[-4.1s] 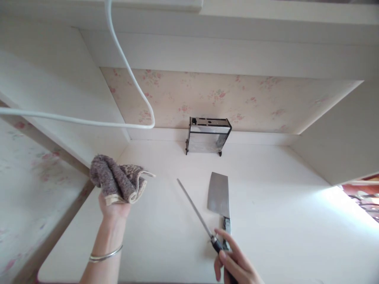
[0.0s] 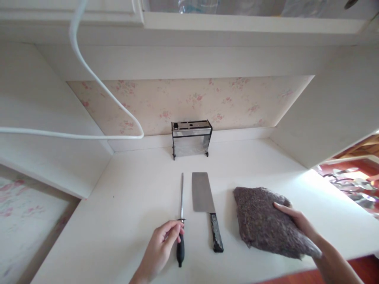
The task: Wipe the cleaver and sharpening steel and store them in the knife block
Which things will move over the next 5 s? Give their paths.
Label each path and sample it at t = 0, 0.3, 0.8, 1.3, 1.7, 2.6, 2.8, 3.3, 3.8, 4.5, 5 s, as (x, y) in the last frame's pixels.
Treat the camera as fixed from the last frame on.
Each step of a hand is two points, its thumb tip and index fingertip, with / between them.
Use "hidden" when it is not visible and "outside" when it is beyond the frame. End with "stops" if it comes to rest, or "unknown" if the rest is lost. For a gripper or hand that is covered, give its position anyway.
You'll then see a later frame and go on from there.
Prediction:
steel cleaver with dark handle: (205, 204) (205, 204) (205, 204) (205, 204) (205, 204) (206, 205) (209, 197) (241, 155) (217, 123) (220, 120) (206, 133)
metal knife block with black frame: (191, 140) (191, 140) (191, 140) (193, 142) (195, 151) stops
left hand: (180, 226)/(186, 228) (172, 211)/(177, 215) (179, 151)/(174, 144) (183, 150)/(180, 137) (181, 163)/(176, 148) (169, 191)/(171, 191) (168, 192)/(170, 191) (167, 195)/(169, 195) stops
right hand: (274, 201)/(263, 207) (273, 205)/(270, 201) (220, 149)/(222, 140) (207, 147)/(208, 136) (215, 162)/(213, 147) (226, 235)/(213, 233) (223, 231)/(219, 225) (271, 152)/(273, 146) (235, 105)/(236, 103) (232, 96)/(234, 100) (208, 121)/(212, 121)

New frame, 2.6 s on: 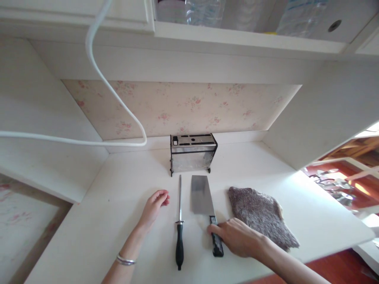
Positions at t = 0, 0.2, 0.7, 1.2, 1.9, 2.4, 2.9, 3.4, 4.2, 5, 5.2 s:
sharpening steel with black handle: (180, 219) (180, 219) (180, 219) (180, 219) (180, 219) (180, 219) (180, 219) (180, 218) (180, 204) (164, 109) (171, 105)
steel cleaver with dark handle: (204, 207) (207, 199) (242, 158) (218, 127) (219, 124) (206, 136) (210, 139) stops
right hand: (224, 235)/(211, 234) (222, 231)/(217, 226) (269, 156)/(270, 150) (236, 111)/(236, 109) (232, 102)/(234, 106) (208, 124)/(212, 125) (205, 138)/(208, 138) (217, 175)/(216, 171) (214, 203)/(210, 203) stops

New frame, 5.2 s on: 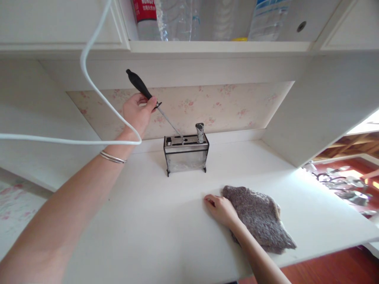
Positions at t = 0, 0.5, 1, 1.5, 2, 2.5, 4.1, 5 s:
sharpening steel with black handle: (159, 109) (176, 104) (176, 107) (185, 130) (185, 135) (185, 135) (233, 125) (233, 125)
metal knife block with black frame: (186, 154) (186, 154) (186, 154) (186, 154) (186, 154) (186, 154) (228, 137) (227, 140)
left hand: (158, 98)/(152, 98) (175, 91)/(170, 92) (177, 99)/(175, 96) (191, 123)/(185, 125) (191, 134)/(185, 137) (189, 137)/(185, 137) unknown
right hand: (208, 201)/(204, 201) (208, 200)/(204, 200) (207, 200)/(204, 201) (208, 200)/(204, 200) (208, 200)/(204, 200) (208, 200)/(204, 200) (242, 135)/(242, 129) (239, 139)/(242, 134)

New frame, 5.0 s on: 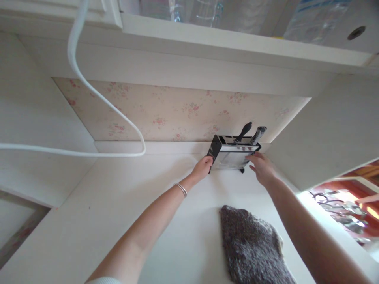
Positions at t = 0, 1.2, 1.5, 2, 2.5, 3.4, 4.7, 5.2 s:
grey-brown fuzzy cloth: (253, 246) (289, 243) (268, 248) stops
left hand: (213, 158)/(215, 159) (157, 213)/(161, 215) (160, 218)/(165, 219) (165, 226)/(170, 227) (166, 227)/(171, 228) (166, 227)/(170, 230) stops
right hand: (246, 156)/(249, 150) (246, 208)/(249, 195) (178, 221)/(175, 218) (168, 229)/(164, 228) stops

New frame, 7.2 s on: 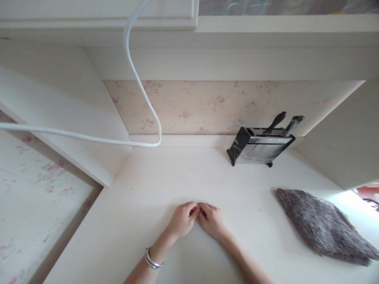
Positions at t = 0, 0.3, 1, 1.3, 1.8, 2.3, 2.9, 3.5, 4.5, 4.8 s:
sharpening steel with black handle: (270, 129) (270, 129) (270, 129) (270, 129) (270, 129) (270, 129) (270, 129) (203, 124) (209, 113) (212, 107)
metal knife block with black frame: (259, 147) (259, 147) (259, 147) (262, 146) (258, 148) (223, 143) (199, 145) stops
left hand: (198, 208)/(202, 213) (200, 209)/(203, 212) (229, 161)/(232, 160) (248, 138)/(251, 138) (247, 137)/(242, 132) (208, 137)/(206, 129) (183, 140)/(183, 132) (205, 128)/(198, 119) unknown
right hand: (200, 211)/(196, 212) (200, 211)/(196, 212) (298, 140)/(297, 139) (302, 132)/(291, 135) (284, 137)/(281, 139) (242, 141)/(243, 133) (216, 144)/(215, 132) (219, 221)/(212, 216) (220, 225)/(214, 224) (218, 227)/(213, 227)

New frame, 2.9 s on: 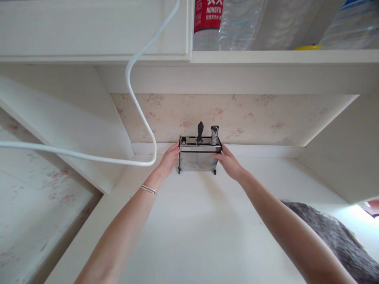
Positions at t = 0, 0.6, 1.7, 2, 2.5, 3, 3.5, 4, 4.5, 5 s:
sharpening steel with black handle: (200, 138) (201, 135) (202, 127) (203, 123) (160, 197) (127, 234) (121, 238) (125, 238) stops
steel cleaver with dark handle: (214, 140) (214, 140) (214, 140) (214, 140) (214, 140) (214, 140) (212, 139) (214, 117) (206, 165) (152, 224)
left hand: (182, 149)/(182, 142) (203, 139)/(197, 130) unknown
right hand: (213, 154)/(213, 143) (216, 234)/(210, 229) (217, 239)/(211, 238) (215, 241)/(210, 241) (209, 216)/(204, 213) (212, 145)/(219, 135) (206, 141)/(210, 139) (219, 99)/(223, 97) (199, 172)/(202, 160) (152, 258)/(143, 263)

